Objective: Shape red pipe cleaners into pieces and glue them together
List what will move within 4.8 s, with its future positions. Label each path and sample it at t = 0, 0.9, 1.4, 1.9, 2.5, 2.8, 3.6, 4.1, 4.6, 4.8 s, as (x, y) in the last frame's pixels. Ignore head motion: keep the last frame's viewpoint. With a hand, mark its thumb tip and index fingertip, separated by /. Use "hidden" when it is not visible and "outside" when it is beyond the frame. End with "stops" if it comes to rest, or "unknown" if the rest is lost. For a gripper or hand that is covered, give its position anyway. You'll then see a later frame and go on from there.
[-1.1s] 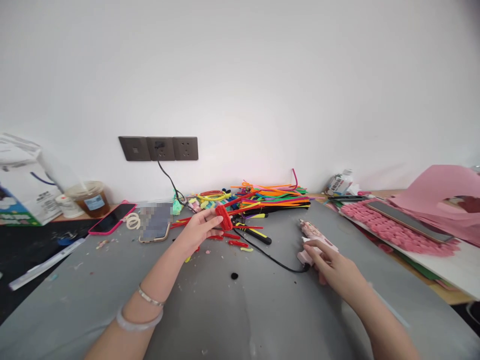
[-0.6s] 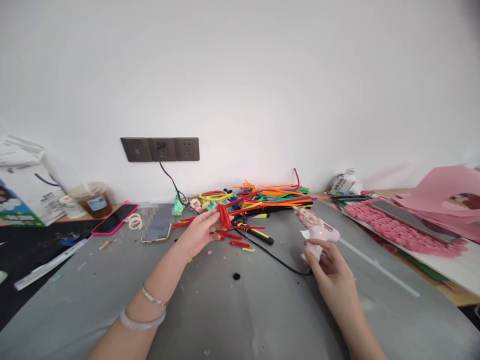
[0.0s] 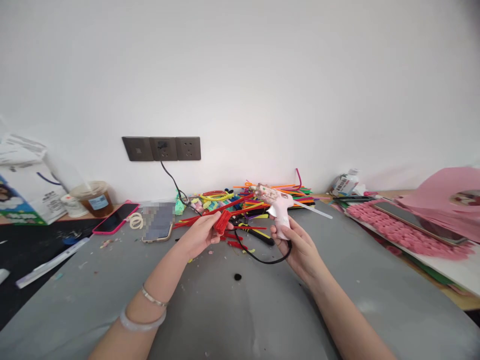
pink hot glue gun: (277, 204) (287, 214) (304, 213) (289, 223) (274, 237) (273, 237) (273, 235) (274, 234) (293, 223) (334, 227)
folded red pipe cleaner piece: (222, 222) (226, 218) (205, 200) (230, 217) (233, 223) (234, 225) (232, 219) (229, 216) (224, 210) (221, 207)
left hand: (225, 211)/(231, 223) (227, 220)/(229, 214) (207, 202)/(202, 197) (230, 221)/(230, 212) (237, 228)/(237, 220) (237, 230)/(238, 223) (236, 226)/(232, 217) (230, 220)/(226, 212) (224, 214)/(220, 207) (220, 211)/(217, 203)
right hand: (280, 225)/(275, 215) (294, 220)/(292, 246) (302, 226)/(283, 224) (285, 234)/(270, 237) (269, 248)/(270, 263) (267, 248)/(262, 256) (266, 246)/(263, 254) (267, 244)/(271, 259) (288, 233)/(282, 249) (332, 233)/(307, 229)

